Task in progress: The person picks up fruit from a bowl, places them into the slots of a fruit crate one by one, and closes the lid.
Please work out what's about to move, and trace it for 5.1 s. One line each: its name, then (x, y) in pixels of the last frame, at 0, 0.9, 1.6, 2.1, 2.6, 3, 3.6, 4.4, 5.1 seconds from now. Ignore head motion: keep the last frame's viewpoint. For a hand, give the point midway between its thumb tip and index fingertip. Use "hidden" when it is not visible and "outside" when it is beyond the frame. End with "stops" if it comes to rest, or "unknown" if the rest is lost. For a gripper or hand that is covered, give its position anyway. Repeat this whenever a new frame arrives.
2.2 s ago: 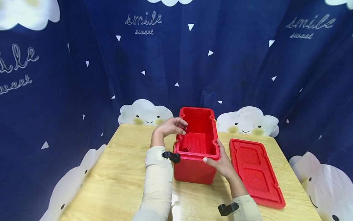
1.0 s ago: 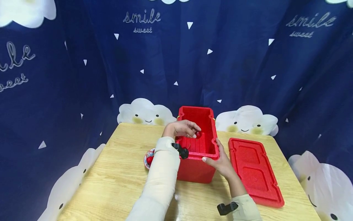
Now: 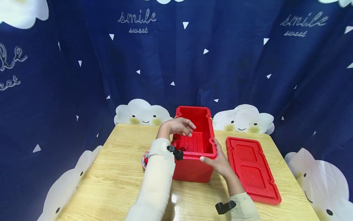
dark red cherry: (197, 141) (199, 152) stops
left hand: (195, 132) (178, 135) (166, 143) (158, 147) (156, 153) stops

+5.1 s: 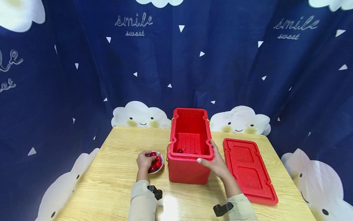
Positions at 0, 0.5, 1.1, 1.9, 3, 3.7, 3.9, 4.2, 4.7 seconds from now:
dark red cherry: (153, 155) (151, 155) (149, 151) (150, 146) (159, 134) (168, 135) (171, 134) (173, 132) (178, 133)
left hand: (155, 155) (153, 155) (150, 152) (151, 146) (161, 135) (170, 136) (173, 136) (176, 133) (181, 133)

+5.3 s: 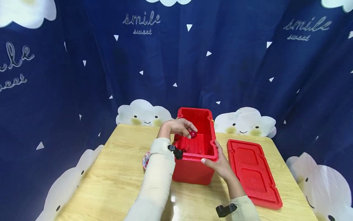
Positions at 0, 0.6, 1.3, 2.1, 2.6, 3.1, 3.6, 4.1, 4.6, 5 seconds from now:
dark red cherry: (193, 134) (197, 138) (197, 143) (198, 149) stops
left hand: (195, 135) (200, 139) (201, 138) (194, 133) (182, 135) (168, 140) (161, 151) (160, 159) (161, 160) (162, 162)

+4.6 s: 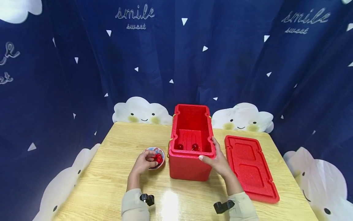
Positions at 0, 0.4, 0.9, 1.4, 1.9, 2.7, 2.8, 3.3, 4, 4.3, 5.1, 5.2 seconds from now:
bright red cherry with stem: (158, 157) (158, 157) (158, 157) (159, 157) (158, 157) (155, 150) (155, 149) (156, 143) (162, 132) (166, 127) (179, 126) (181, 126)
left hand: (158, 158) (160, 160) (161, 160) (161, 160) (158, 159) (157, 151) (157, 150) (158, 145) (164, 133) (168, 128) (181, 126) (183, 127)

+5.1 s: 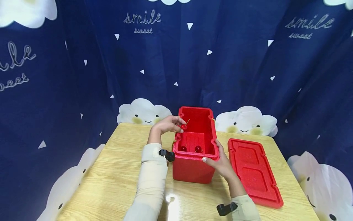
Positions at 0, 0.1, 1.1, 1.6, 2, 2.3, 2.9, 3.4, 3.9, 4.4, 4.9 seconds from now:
bright red cherry with stem: (184, 127) (185, 127) (198, 135) hidden hidden hidden hidden hidden hidden hidden hidden
left hand: (186, 128) (187, 128) (198, 135) (197, 133) (195, 130) (188, 131) (173, 139) (166, 149) (163, 155) (164, 157) (164, 158)

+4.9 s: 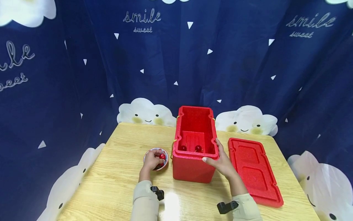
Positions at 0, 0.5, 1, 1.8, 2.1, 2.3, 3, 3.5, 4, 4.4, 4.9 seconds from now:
glossy red cherry with stem: (162, 157) (162, 157) (161, 153) (164, 143) (166, 137) (169, 134) (177, 127) (184, 127) (192, 132) (195, 135) (195, 151)
left hand: (164, 157) (165, 157) (163, 154) (166, 143) (169, 138) (171, 135) (178, 128) (187, 127) (194, 132) (198, 136) (197, 134)

